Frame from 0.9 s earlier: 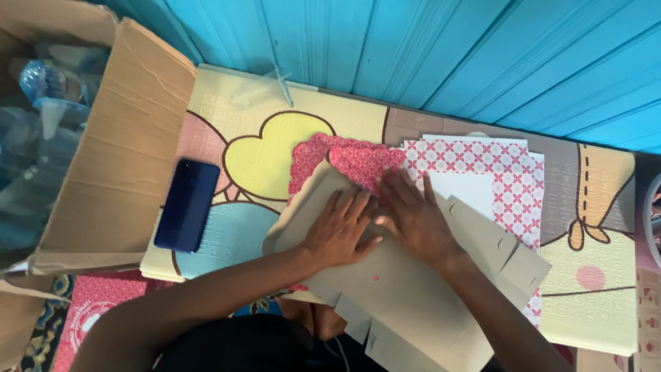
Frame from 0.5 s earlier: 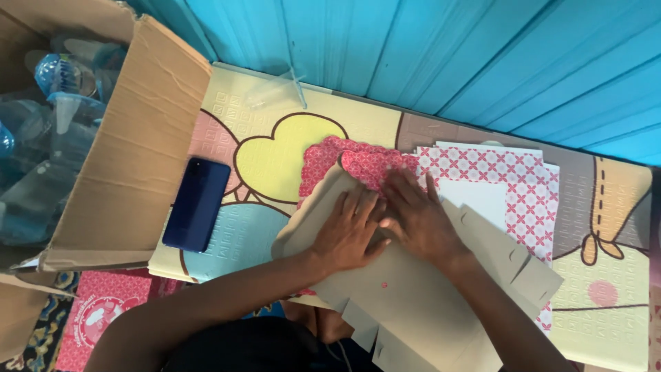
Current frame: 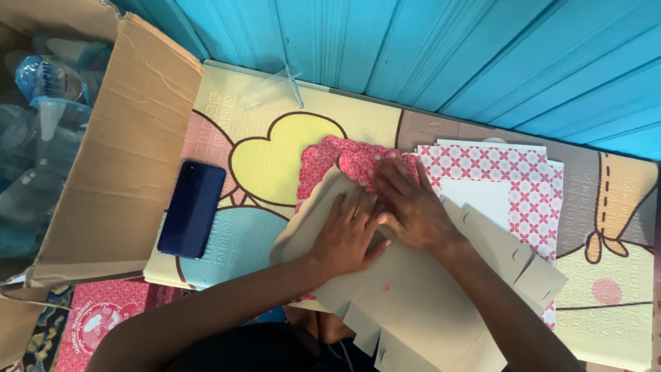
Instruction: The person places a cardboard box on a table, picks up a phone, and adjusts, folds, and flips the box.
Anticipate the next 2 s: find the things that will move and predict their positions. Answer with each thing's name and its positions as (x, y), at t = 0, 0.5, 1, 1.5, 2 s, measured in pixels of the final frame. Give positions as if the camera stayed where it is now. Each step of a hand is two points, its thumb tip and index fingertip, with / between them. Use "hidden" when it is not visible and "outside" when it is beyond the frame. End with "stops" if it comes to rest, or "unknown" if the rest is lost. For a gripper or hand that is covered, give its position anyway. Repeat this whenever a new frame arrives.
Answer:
right hand: (370, 225)/(370, 179) (364, 208)/(355, 169) (364, 212)/(356, 173) (377, 221)/(371, 183) (385, 236)/(386, 198)

